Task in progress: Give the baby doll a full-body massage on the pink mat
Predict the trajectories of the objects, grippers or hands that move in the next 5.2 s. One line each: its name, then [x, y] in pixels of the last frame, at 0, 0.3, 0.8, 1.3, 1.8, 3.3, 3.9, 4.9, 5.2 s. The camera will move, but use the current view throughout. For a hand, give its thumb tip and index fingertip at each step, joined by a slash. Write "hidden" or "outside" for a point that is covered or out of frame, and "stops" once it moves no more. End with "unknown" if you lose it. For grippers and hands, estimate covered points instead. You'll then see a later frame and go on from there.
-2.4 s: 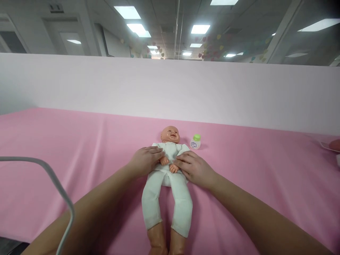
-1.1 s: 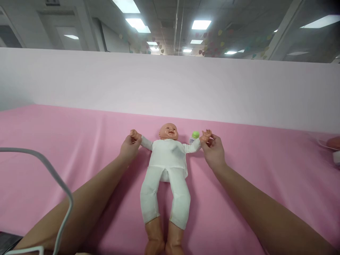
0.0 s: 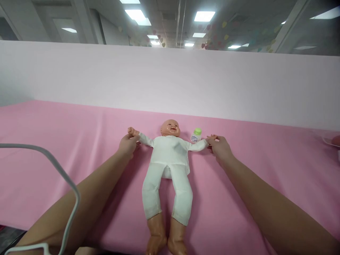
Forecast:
left hand: [141, 137]/[139, 136] [138, 136]/[137, 138] [157, 147]/[157, 143] [159, 148]/[160, 144] [139, 135]/[136, 136] [146, 137]/[146, 135] [139, 135]/[138, 136] [159, 147]/[163, 140] [143, 135]/[141, 134]

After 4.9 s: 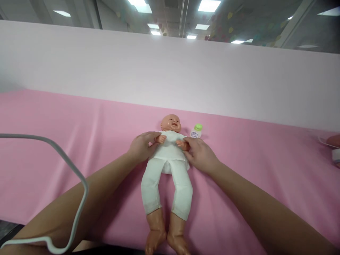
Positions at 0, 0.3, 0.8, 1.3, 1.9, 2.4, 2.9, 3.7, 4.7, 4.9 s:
left hand: [158, 143]/[162, 135] [142, 130]/[140, 128] [137, 129]/[135, 132] [150, 135]/[150, 127] [158, 144]/[163, 138] [143, 132]/[142, 130] [138, 131]/[134, 128] [158, 145]/[165, 140] [133, 134]/[129, 132] [132, 136]/[129, 132]
right hand: [185, 149]/[183, 141] [202, 134]/[210, 125] [204, 141]/[212, 135] [191, 141]/[194, 129] [183, 153]/[176, 148] [206, 132]/[211, 129] [205, 137]/[212, 130] [184, 152]/[177, 149] unknown

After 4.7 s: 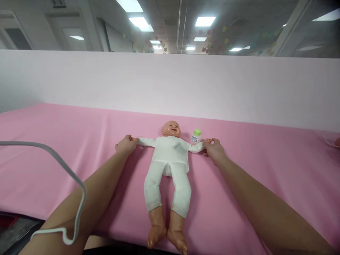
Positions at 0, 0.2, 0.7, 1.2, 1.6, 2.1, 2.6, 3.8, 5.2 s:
left hand: [138, 140]/[134, 138] [137, 141]/[134, 138] [156, 170]/[159, 164] [149, 227]/[158, 199] [145, 233]/[145, 202] [134, 210]/[128, 194] [140, 206]/[138, 192] [145, 229]/[142, 210] [158, 180]/[155, 167]

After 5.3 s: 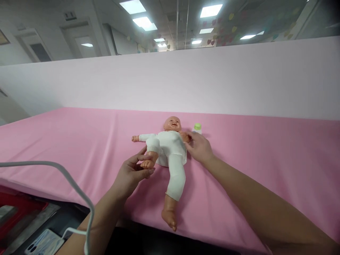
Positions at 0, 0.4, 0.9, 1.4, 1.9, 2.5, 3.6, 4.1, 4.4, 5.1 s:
left hand: [153, 172]/[152, 161] [142, 188]/[140, 176] [142, 188]/[141, 175] [156, 166]/[152, 157] [155, 175]/[153, 164] [147, 214]/[143, 199] [161, 163]/[158, 153] [143, 203]/[140, 189] [144, 204]/[141, 191] [154, 176]/[150, 164]
right hand: [186, 141]/[184, 134] [206, 139]/[215, 135] [204, 134]/[212, 128] [179, 148]/[174, 147] [184, 144]/[182, 137] [205, 138]/[210, 136] [182, 149]/[176, 145] [201, 133]/[207, 128] [207, 138]/[212, 136] [180, 148]/[177, 145]

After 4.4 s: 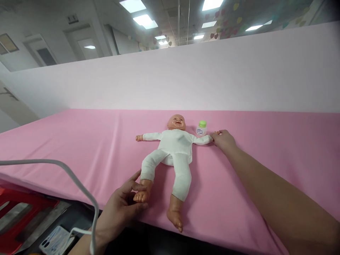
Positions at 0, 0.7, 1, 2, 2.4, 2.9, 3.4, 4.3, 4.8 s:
left hand: [150, 204]/[147, 191] [159, 175]/[154, 163] [165, 166]/[162, 153] [145, 204]/[146, 190] [152, 184]/[153, 173] [167, 160]/[165, 148] unknown
right hand: [212, 135]/[218, 133] [185, 146]/[181, 143] [186, 148]/[182, 145] [208, 136]/[211, 134] [193, 138]/[197, 128] [188, 149]/[185, 148] [207, 131]/[212, 127] [186, 145]/[182, 142] [192, 137]/[194, 127]

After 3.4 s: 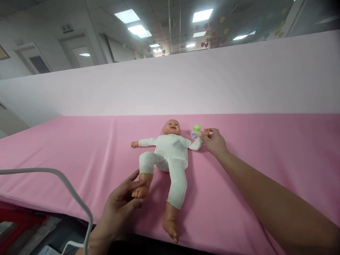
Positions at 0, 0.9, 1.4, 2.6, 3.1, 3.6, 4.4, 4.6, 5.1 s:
right hand: [202, 135]/[207, 131] [181, 150]/[178, 147] [187, 142]/[189, 132] [198, 152]/[194, 151] [175, 247]/[177, 199] [194, 222]/[196, 217] [177, 154]/[180, 142] [171, 149]/[175, 139] [189, 204]/[187, 184]

